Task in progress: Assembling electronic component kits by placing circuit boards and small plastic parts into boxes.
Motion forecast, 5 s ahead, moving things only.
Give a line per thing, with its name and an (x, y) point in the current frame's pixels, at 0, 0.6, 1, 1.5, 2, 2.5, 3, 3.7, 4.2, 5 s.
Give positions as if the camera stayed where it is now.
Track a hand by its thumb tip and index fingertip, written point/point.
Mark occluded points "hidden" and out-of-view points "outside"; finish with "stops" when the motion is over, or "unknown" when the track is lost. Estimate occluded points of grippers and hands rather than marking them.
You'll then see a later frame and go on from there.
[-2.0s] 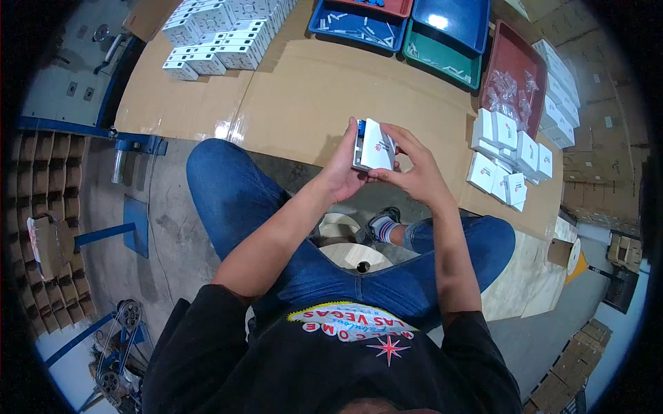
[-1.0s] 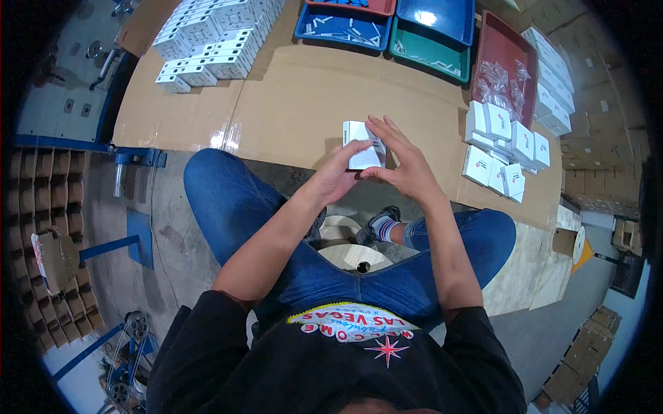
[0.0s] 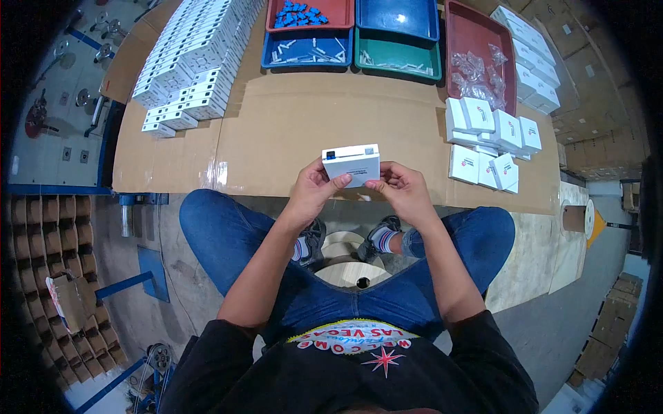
white plastic device case with logo: (351, 166) (364, 176) (365, 183) (365, 175) (361, 171) (371, 164) (373, 142) (255, 72) (200, 66) (205, 58)
left hand: (349, 176)/(348, 160) (353, 190)/(361, 167) (353, 193)/(365, 171) (356, 188)/(359, 166) (350, 171)/(352, 159) (351, 166)/(358, 164) (382, 214)/(372, 222) (378, 246)/(367, 239) (386, 232)/(377, 225) (399, 230)/(403, 220)
right hand: (369, 185)/(369, 170) (373, 188)/(369, 164) (381, 185)/(370, 170) (375, 185)/(370, 167) (366, 184)/(367, 168) (364, 178)/(368, 158) (369, 147)/(372, 143) (241, 89)/(245, 83) (192, 75)/(200, 63) (203, 77)/(211, 68)

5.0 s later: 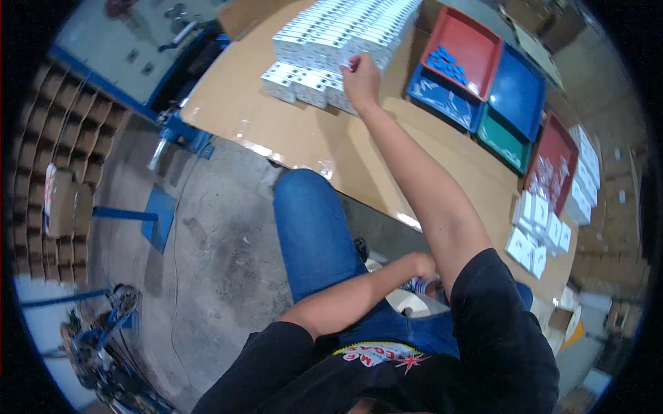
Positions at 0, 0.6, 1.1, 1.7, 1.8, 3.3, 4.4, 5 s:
white plastic device case with logo: (539, 260) (539, 260) (533, 250) (495, 246) (489, 243) (468, 237) (463, 234) (476, 231)
left hand: (440, 275)/(442, 268) (428, 286)/(412, 279) (422, 284)/(401, 281) (479, 230)/(479, 227) (474, 225)/(475, 226) (456, 217)/(469, 229) (453, 227)/(463, 233) (466, 253)/(456, 197)
right hand: (340, 66)/(352, 63) (514, 206)/(514, 202) (519, 257)/(534, 248) (488, 271)/(502, 224) (482, 270)/(496, 222) (452, 248)/(459, 215) (463, 247)/(455, 222) (480, 239)/(469, 209)

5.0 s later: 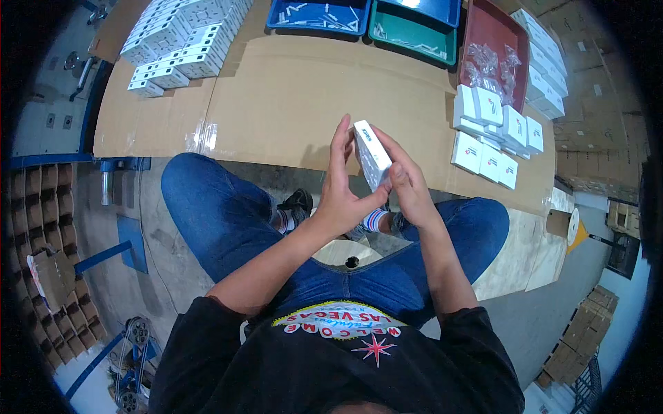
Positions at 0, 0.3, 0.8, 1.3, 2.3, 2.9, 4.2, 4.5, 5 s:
white plastic device case with logo: (372, 156) (363, 157) (361, 162) (361, 166) (346, 154) (377, 153) (372, 173) (376, 159) (377, 160)
left hand: (385, 185)/(347, 118) (387, 187)/(348, 116) (382, 209)/(347, 122) (377, 209)/(346, 127) (308, 136)/(347, 116) (342, 132)/(382, 145) (355, 139)/(388, 153) (365, 150)/(392, 156) (368, 156)/(393, 158)
right hand: (390, 165)/(375, 128) (374, 173)/(366, 137) (367, 180)/(356, 146) (369, 184)/(356, 150) (397, 163)/(387, 165) (367, 190)/(376, 138) (357, 198)/(365, 143) (365, 184)/(365, 139) (369, 185)/(367, 146)

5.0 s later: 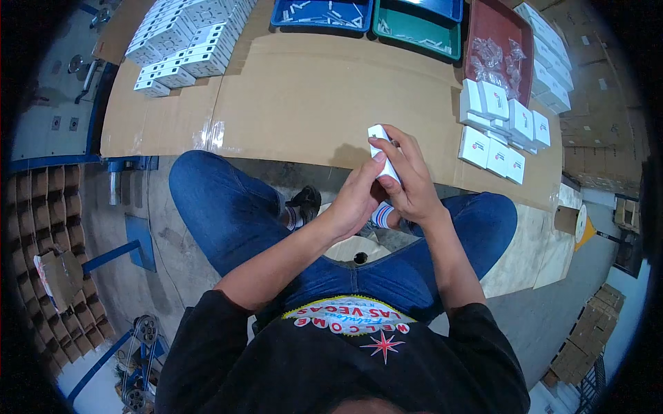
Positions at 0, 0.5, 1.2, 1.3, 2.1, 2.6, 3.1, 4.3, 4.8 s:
white plastic device case with logo: (383, 154) (382, 155) (380, 157) (380, 157) (380, 158) (386, 172) (380, 160) (347, 134) (381, 149)
small flat metal pry tool: hidden hidden hidden hidden hidden hidden hidden (392, 171) (412, 175)
left hand: (375, 151)/(400, 152) (374, 153)/(400, 156) (375, 154)/(398, 159) (375, 154)/(398, 159) (371, 137)/(390, 142) (375, 164)/(399, 162) (365, 151)/(396, 152) (310, 108)/(366, 117) (357, 128)/(393, 136)
right hand: (375, 179)/(373, 140) (378, 177)/(373, 144) (384, 173)/(373, 145) (384, 173)/(373, 145) (375, 184)/(385, 125) (375, 215)/(377, 150) (381, 202)/(374, 137) (388, 172)/(399, 172) (379, 188)/(384, 136)

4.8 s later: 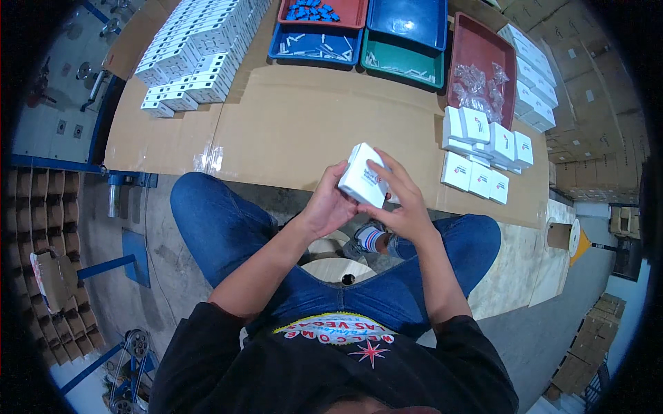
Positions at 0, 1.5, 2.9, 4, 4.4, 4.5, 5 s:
white plastic device case with logo: (365, 176) (368, 189) (367, 184) (360, 176) (359, 177) (355, 180) (362, 182)
left hand: (342, 158)/(376, 164) (347, 167)/(379, 182) (356, 177)/(382, 180) (351, 169)/(351, 153) (329, 153)/(360, 160) (330, 154)/(361, 163) (349, 167)/(369, 169)
right hand: (362, 213)/(367, 164) (352, 216)/(365, 170) (358, 207)/(358, 168) (362, 196)/(365, 159) (362, 198)/(363, 164) (360, 201)/(362, 164) (358, 202)/(371, 156)

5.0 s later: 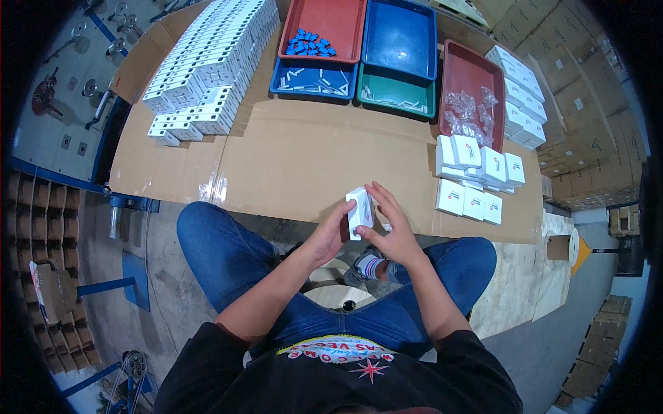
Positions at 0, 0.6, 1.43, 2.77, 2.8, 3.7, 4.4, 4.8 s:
white plastic device case with logo: (359, 212) (361, 213) (368, 215) (387, 211) (387, 211) (380, 212) (361, 219) (360, 216)
left hand: (346, 198)/(365, 199) (352, 199)/(371, 207) (363, 212)/(372, 205) (400, 413)/(445, 410) (406, 412)/(448, 408) (356, 191)/(370, 196) (353, 204)/(372, 204) (348, 202)/(368, 202)
right hand: (356, 231)/(367, 188) (354, 237)/(360, 200) (361, 235)/(362, 204) (388, 213)/(380, 195) (389, 214)/(381, 195) (373, 231)/(384, 187) (355, 243)/(359, 195) (354, 241)/(360, 192)

